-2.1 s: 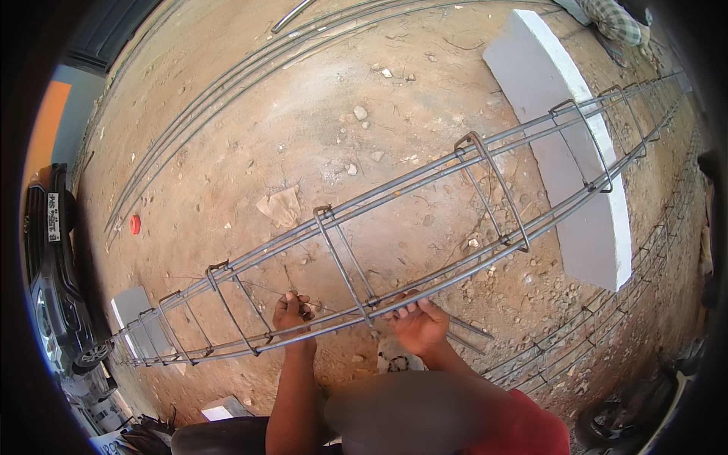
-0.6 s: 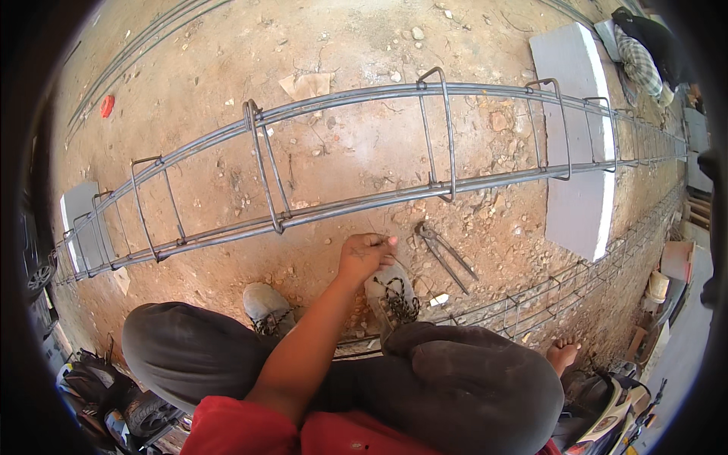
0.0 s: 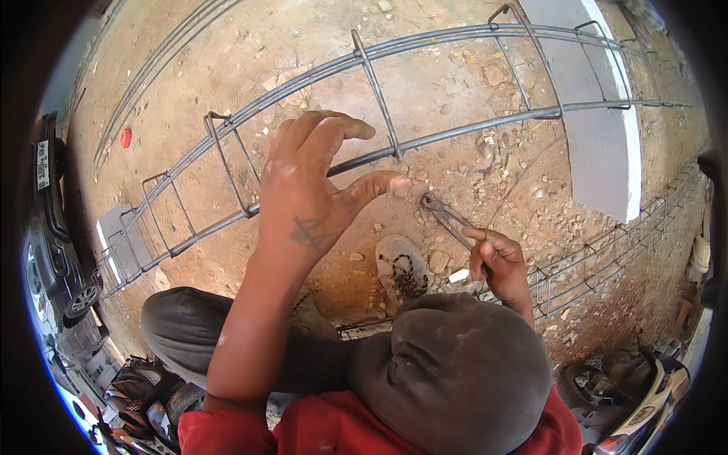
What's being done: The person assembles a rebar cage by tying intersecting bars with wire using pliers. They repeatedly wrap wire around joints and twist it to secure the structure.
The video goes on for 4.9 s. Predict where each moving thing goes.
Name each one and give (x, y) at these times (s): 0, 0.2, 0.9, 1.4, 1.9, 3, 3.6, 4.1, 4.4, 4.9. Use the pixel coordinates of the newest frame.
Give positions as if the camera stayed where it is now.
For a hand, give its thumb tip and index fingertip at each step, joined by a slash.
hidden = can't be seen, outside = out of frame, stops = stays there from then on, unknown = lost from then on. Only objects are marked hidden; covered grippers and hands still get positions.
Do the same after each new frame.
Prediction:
thin tie wire: hidden (444, 193) (433, 171) (449, 168) (421, 159) (407, 165) (406, 163) stops
left hand: (393, 166)/(361, 139) (401, 173)/(374, 151) (382, 150)/(360, 127) (410, 117)/(378, 140) (363, 212)/(359, 196) (398, 200)/(392, 188) (396, 194)/(387, 179) (402, 178)/(382, 172) (401, 187)/(388, 174) (384, 159)/(375, 168)
right hand: (477, 245)/(459, 230) (446, 258)/(436, 243) (449, 213)/(445, 190) (449, 187)/(448, 155) (411, 161)/(423, 134) (402, 152)/(408, 138) (399, 152)/(405, 146) (401, 155)/(413, 150) (398, 157)/(410, 151) (415, 149)/(407, 138)

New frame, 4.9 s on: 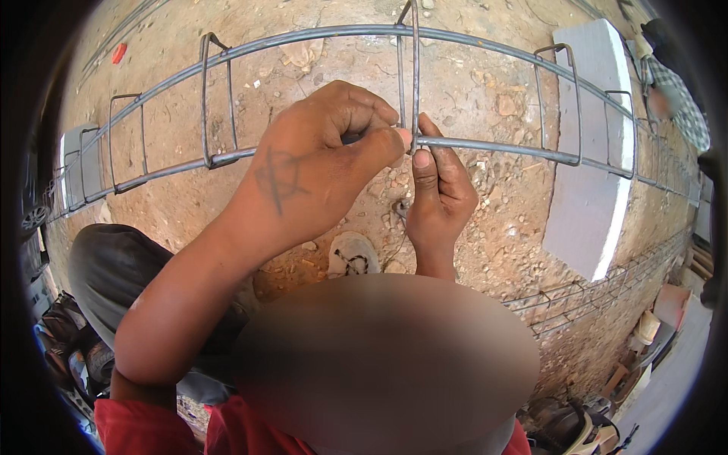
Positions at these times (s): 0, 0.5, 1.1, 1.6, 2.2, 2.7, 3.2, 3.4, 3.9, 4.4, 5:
left hand: (396, 142)/(379, 150) (378, 184)/(362, 166) (387, 161)/(351, 162) (406, 119)/(385, 151) (377, 169)/(366, 146) (371, 161)/(356, 153) (394, 124)/(383, 129) (401, 116)/(392, 117) (389, 117)/(387, 119) (398, 151)/(388, 122) (390, 147)/(379, 132)
right hand: (422, 147)/(416, 132) (410, 156)/(407, 140) (416, 159)/(406, 126) (414, 161)/(405, 130) (405, 151)/(400, 132) (404, 155)/(399, 129) (404, 154)/(408, 125) (410, 148)/(419, 126) (420, 156)/(426, 135) (412, 154)/(416, 138) (414, 156)/(416, 142)

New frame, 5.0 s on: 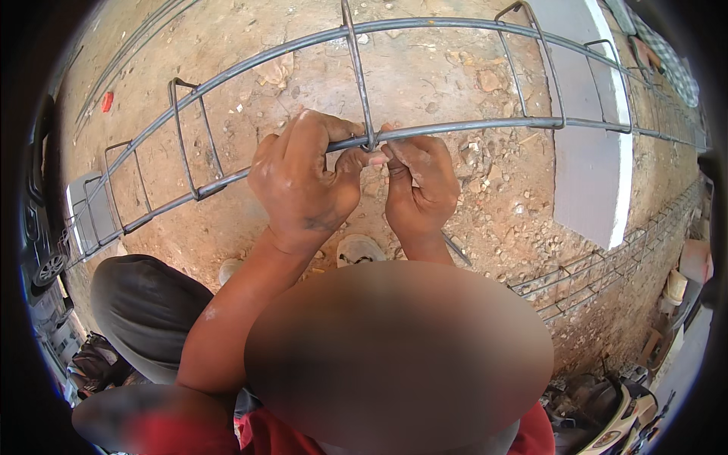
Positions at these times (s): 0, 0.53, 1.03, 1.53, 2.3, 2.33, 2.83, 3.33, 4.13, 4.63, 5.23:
steel pincer pliers: (453, 247) (453, 247) (453, 247) (453, 247) (453, 247) (453, 247) (453, 247) (453, 247) (453, 247) (453, 247) (423, 225)
thin tie wire: (380, 146) (380, 148) (378, 150) (379, 148) (381, 169) (381, 169) (411, 208) (417, 211) (431, 202) (448, 200) (452, 208)
left hand: (360, 147)/(342, 135) (356, 149)/(345, 137) (363, 151)/(354, 137) (356, 159)/(361, 127) (364, 163)/(364, 137) (364, 164)/(364, 137) (378, 163)/(365, 137) (373, 164)/(354, 148) (369, 148)/(360, 133) (398, 156)/(363, 98) (368, 159)/(345, 142)
right hand: (390, 151)/(387, 137) (391, 157)/(374, 123) (391, 192)/(379, 146) (402, 182)/(385, 146) (392, 202)/(382, 164) (392, 204)/(383, 167) (386, 163)/(391, 136) (396, 153)/(394, 141) (387, 165)/(393, 149) (356, 209)/(369, 152) (425, 247)/(435, 232)

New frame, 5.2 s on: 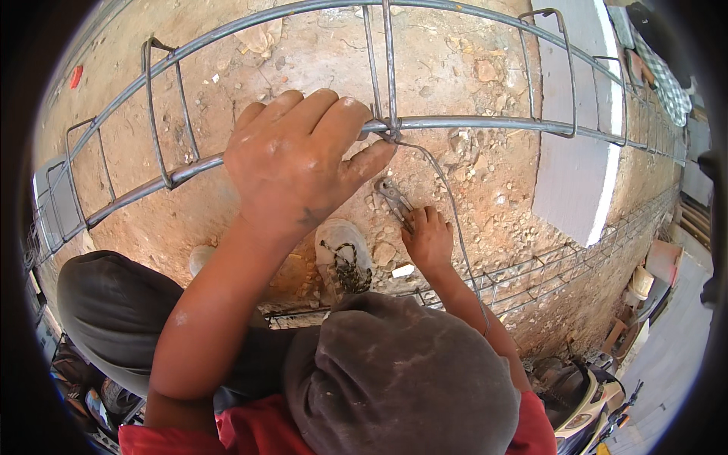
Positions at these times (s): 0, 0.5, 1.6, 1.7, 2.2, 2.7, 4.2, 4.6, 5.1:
steel pincer pliers: (403, 209) (434, 223) (465, 224) (479, 230) (487, 207) (497, 226) (421, 232) (479, 235) (472, 255)
thin tie wire: (452, 202) (452, 202) (452, 202) (452, 202) (452, 202) hidden hidden (540, 161) hidden
left hand: (374, 146)/(354, 125) (363, 153)/(358, 132) (413, 276)/(471, 225) (424, 285)/(488, 212) (514, 208)/(526, 182) (517, 199)/(511, 216) (466, 202)/(452, 200) (490, 179)/(474, 196) (500, 190)/(487, 202)
right hand: (405, 231)/(415, 217) (439, 243)/(438, 241) (461, 277)/(461, 266) (484, 286)/(482, 276) (510, 285)/(494, 257) (480, 285)/(507, 288) (413, 304)/(417, 296) (471, 301)/(499, 287) (471, 373)/(456, 378)

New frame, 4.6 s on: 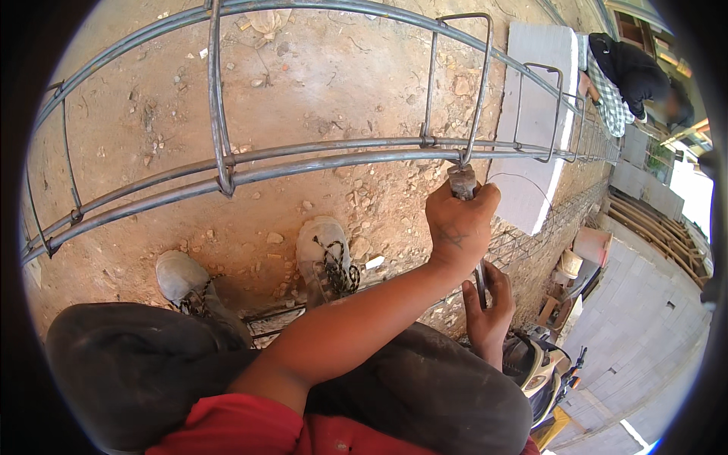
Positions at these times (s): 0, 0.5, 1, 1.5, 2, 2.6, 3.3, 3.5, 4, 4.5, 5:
steel pincer pliers: (472, 231) (478, 246) (477, 246) (469, 249) (473, 242) (499, 247) (564, 184) (553, 221) (453, 242) (437, 227) (447, 222)
thin tie wire: (521, 177) hidden hidden hidden hidden hidden hidden (549, 247) hidden hidden hidden
left hand: (490, 190)/(477, 202) (518, 205)/(502, 211) (506, 232)/(504, 217) (490, 232)/(502, 221) (503, 219)/(497, 218) (518, 207)/(491, 220) (544, 160)/(513, 168) (546, 193)/(521, 194) (487, 224)/(465, 230) (466, 223)/(454, 217) (469, 216)/(469, 195)
right hand: (460, 283)/(479, 270) (487, 334)/(467, 344) (473, 313)/(455, 300) (446, 327)/(447, 292) (459, 306)/(457, 307) (503, 328)/(532, 291) (661, 225)/(643, 161) (614, 291)/(611, 237) (414, 301)/(415, 295) (392, 260)/(396, 260) (405, 254)/(410, 250)

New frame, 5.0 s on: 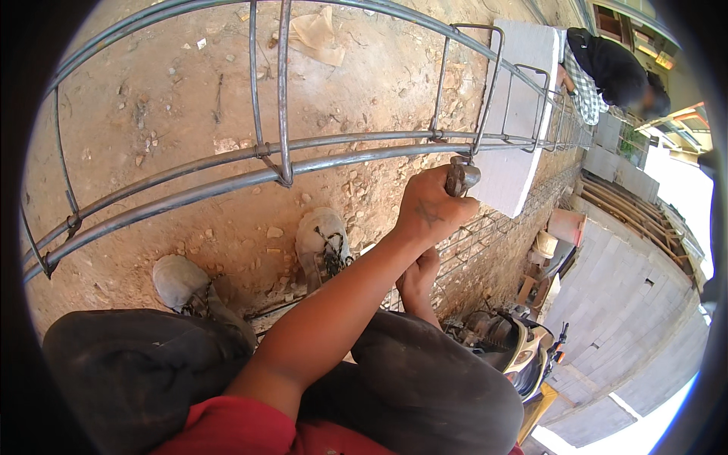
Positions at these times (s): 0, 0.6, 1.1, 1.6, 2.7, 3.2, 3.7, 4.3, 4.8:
steel pincer pliers: (444, 208) (470, 219) (446, 206) (443, 201) (446, 217) (466, 207) (478, 217) (460, 192) (458, 193)
left hand: (467, 203)/(466, 184) (493, 202)/(480, 188) (468, 200)/(457, 196) (465, 198)/(456, 188) (489, 193)/(464, 204) (486, 183)/(477, 189) (487, 217)/(490, 187) (463, 198)/(468, 180) (462, 195)/(466, 182)
right hand: (403, 240)/(406, 236) (447, 280)/(442, 259) (423, 231)/(423, 229) (419, 225)/(422, 211) (437, 271)/(417, 264) (461, 256)/(472, 238) (480, 274)/(478, 257) (456, 218)/(462, 204) (452, 219)/(455, 207)

